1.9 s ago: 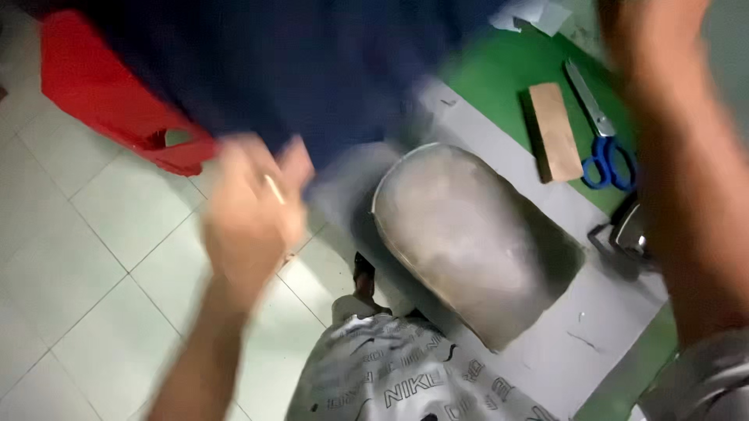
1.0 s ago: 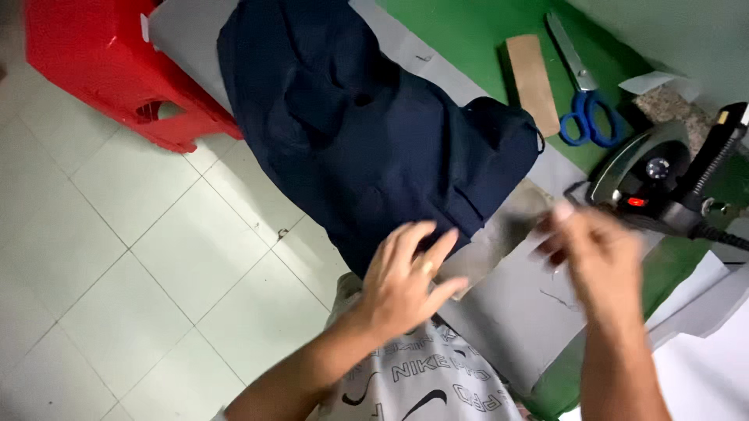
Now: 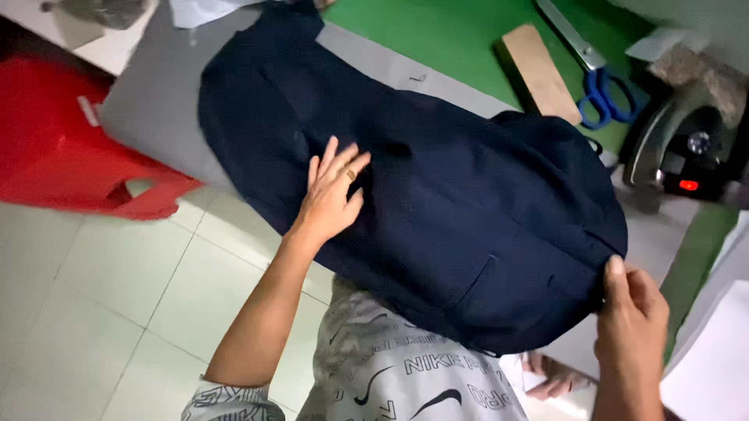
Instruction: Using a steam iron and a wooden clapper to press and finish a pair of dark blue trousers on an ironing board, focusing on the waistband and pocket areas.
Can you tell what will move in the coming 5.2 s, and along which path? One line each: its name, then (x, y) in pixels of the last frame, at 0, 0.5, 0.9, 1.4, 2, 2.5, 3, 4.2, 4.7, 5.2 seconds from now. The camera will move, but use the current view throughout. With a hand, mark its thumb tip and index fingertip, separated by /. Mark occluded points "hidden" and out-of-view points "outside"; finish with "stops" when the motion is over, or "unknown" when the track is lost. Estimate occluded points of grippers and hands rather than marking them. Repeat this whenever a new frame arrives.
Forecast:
dark blue trousers: (410, 193) (398, 192) (398, 194) (397, 190) (391, 179) (387, 177) (386, 180) (392, 179) (381, 161) (381, 161)
left hand: (355, 191)/(365, 158) (325, 174)/(329, 204) (360, 102)/(347, 117) (321, 197)/(305, 194) (456, 244)/(472, 212) (537, 286)/(560, 231) (539, 287)/(561, 219) (518, 258)/(533, 240) (471, 121)/(465, 130) outside
right hand: (614, 261)/(602, 280) (580, 246)/(591, 268) (582, 246)/(605, 241) (477, 271)/(508, 216) (467, 266)/(550, 209) (581, 158)/(585, 133) (588, 214)/(615, 187) (538, 263)/(557, 225) (519, 247)/(563, 205) (519, 252)/(563, 209)

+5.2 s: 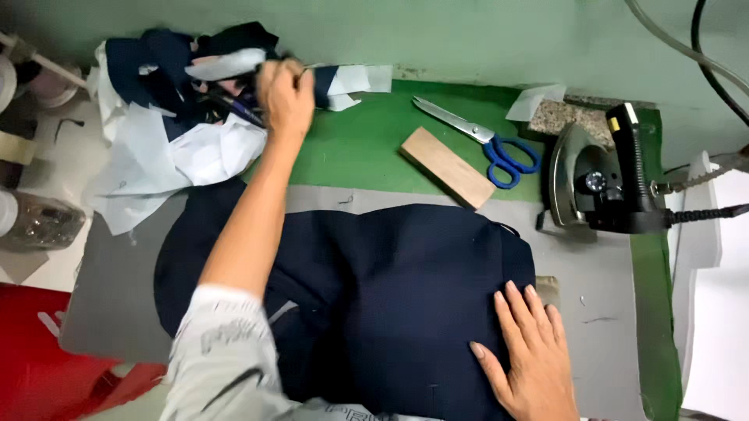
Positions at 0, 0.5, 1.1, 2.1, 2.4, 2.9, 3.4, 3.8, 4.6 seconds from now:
dark blue fabric strip: (298, 82) (476, 282) (415, 321) (419, 313) (412, 312) stops
steam iron: (603, 181) (603, 181) (603, 181) (603, 181) (587, 168) (567, 366) (441, 364) (385, 369) (485, 384)
left hand: (306, 79)/(298, 79) (614, 304)/(609, 287) (311, 340)/(305, 324) (546, 417)/(517, 336) (521, 412)/(494, 346) (407, 353)/(394, 313) (342, 342)/(327, 307) (326, 397)/(296, 384) (301, 392)/(271, 364)
right hand: (477, 348)/(496, 295) (693, 308)/outside (575, 352)/(598, 356) (604, 230)/(609, 226) (585, 128)/(591, 126) (558, 349)/(576, 306) (431, 361)/(473, 321) (353, 357)/(399, 324) (458, 377)/(502, 338)

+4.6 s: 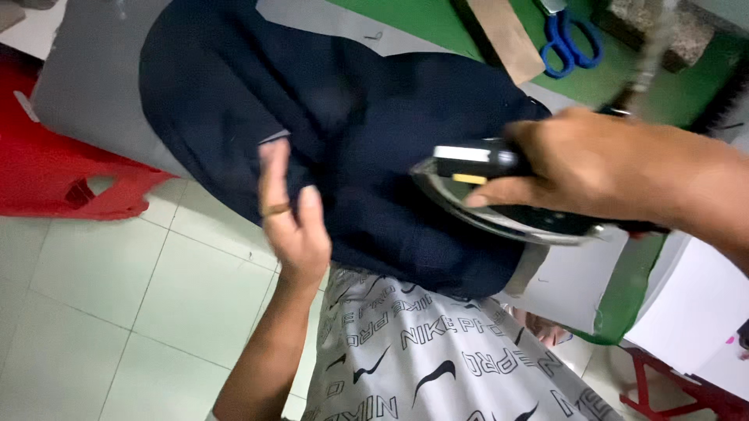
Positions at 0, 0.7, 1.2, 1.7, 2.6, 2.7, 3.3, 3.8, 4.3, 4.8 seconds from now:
dark blue fabric strip: (404, 181) (404, 181) (404, 181) (415, 184) (393, 168) (377, 169) hidden hidden (442, 201) (436, 190)
steam iron: (515, 189) (572, 202) (606, 199) (606, 205) (524, 209) (502, 190) (373, 163) (445, 215) (573, 256) (561, 248)
left hand: (301, 187)/(275, 148) (373, 132)/(353, 82) (480, 234)/(486, 219) (328, 136)/(314, 119) (281, 151)/(273, 140) (283, 170)/(273, 165) (636, 281)/(644, 276) (631, 381)/(641, 375) (396, 191)/(403, 187) (389, 166)/(378, 158)
right hand: (473, 203)/(530, 181) (562, 194)/(603, 165) (581, 160)/(654, 194) (587, 167)/(650, 192) (472, 210)/(530, 196) (435, 195)/(503, 182) (285, 178)/(363, 149) (359, 221)/(428, 201) (561, 280)/(607, 263) (557, 278)/(596, 273)

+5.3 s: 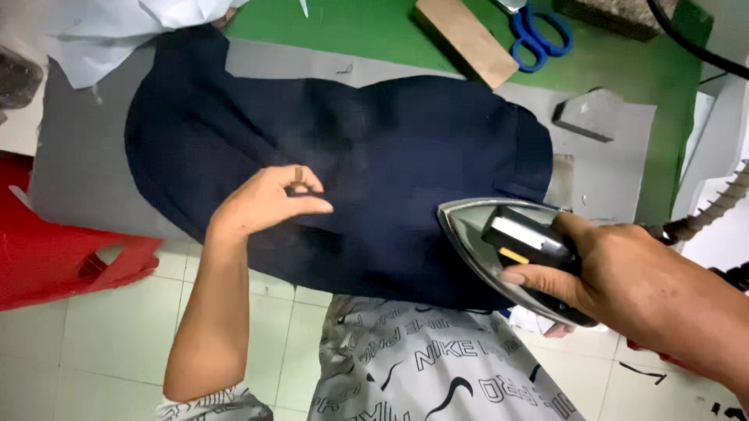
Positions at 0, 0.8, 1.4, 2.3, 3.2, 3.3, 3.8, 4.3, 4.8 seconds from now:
dark blue fabric strip: (427, 222) (436, 220) (444, 219) (444, 219) (444, 219) (444, 219) (444, 219) (474, 223) (658, 185)
steam iron: (527, 255) (349, 217) (536, 257) (580, 271) (699, 216) (686, 160) (628, 72) (650, 74) (650, 74)
wooden clapper block: (466, 41) (466, 41) (466, 41) (442, 113) (550, 238) (566, 234) (385, 220) (395, 194) (385, 57)
left hand: (328, 205)/(318, 197) (269, 173)/(276, 179) (393, 72)/(395, 47) (413, 152)/(425, 77) (564, 277)/(594, 238) (582, 269)/(609, 230) (404, 249)/(410, 213) (411, 222)/(425, 180) (397, 87)/(415, 45)
right hand: (512, 279)/(559, 257) (279, 215)/(349, 203) (507, 276)/(554, 257) (568, 299)/(624, 296) (706, 174)/(712, 219) (711, 101)/(694, 142) outside/(658, 25) (555, 228)/(566, 205) (672, 222)/(669, 239)

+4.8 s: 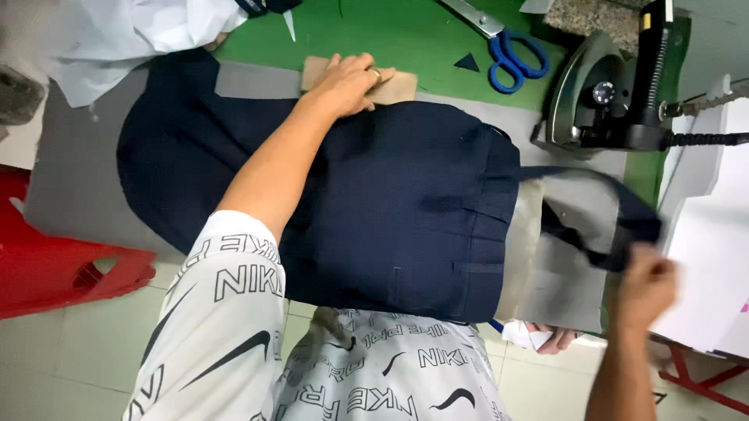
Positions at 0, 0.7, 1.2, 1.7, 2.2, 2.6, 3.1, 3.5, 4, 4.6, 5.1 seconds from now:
dark blue trousers: (334, 199) (331, 202) (303, 147) (369, 134) (367, 164) (370, 160) (387, 155) (399, 149) (382, 168) stops
dark blue fabric strip: (626, 205) (597, 196) stops
left hand: (373, 109)/(391, 70) (284, 286)/(285, 250) (136, 97)/(130, 79) (335, 226)/(332, 175) (243, 249)/(253, 221) (255, 270)/(275, 244) (508, 259)/(514, 241) (462, 261)/(474, 250) (297, 311)/(315, 296) (312, 153)/(313, 164) (320, 126)/(310, 130)
right hand: (642, 241)/(641, 257) (522, 167)/(498, 143) (525, 157)/(502, 122) (558, 275)/(573, 255) (569, 290)/(562, 237) (543, 314)/(551, 258) (547, 273)/(534, 235) (549, 294)/(538, 261) (550, 335)/(541, 282) (535, 162)/(524, 169) (549, 180)/(558, 185)

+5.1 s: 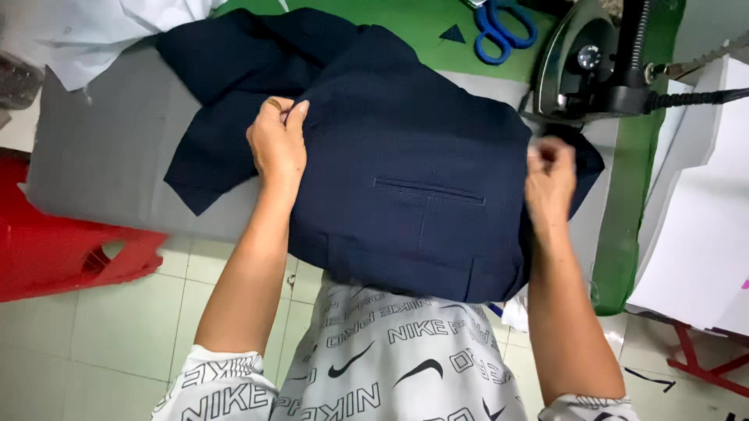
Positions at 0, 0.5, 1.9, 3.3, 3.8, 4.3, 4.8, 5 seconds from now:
dark blue trousers: (369, 146) (361, 132) stops
dark blue fabric strip: (589, 164) (589, 164) (433, 279) (420, 179) (407, 177) (407, 177) (306, 177) (272, 158)
steam iron: (594, 62) (594, 62) (594, 62) (594, 62) (596, 76) (460, 194) (391, 178) (361, 173)
left hand: (302, 103)/(293, 107) (378, 226)/(378, 175) (305, 291)/(306, 267) (349, 187)/(347, 166) (419, 241)/(405, 181) (358, 203)/(340, 152) (261, 160)/(260, 152) (200, 153)/(201, 142)
right hand: (535, 152)/(544, 157) (430, 233)/(470, 172) (538, 328)/(528, 287) (596, 111)/(604, 104) (607, 4)/(605, 17) (440, 205)/(501, 175) (346, 194)/(424, 163) (306, 198)/(388, 164)

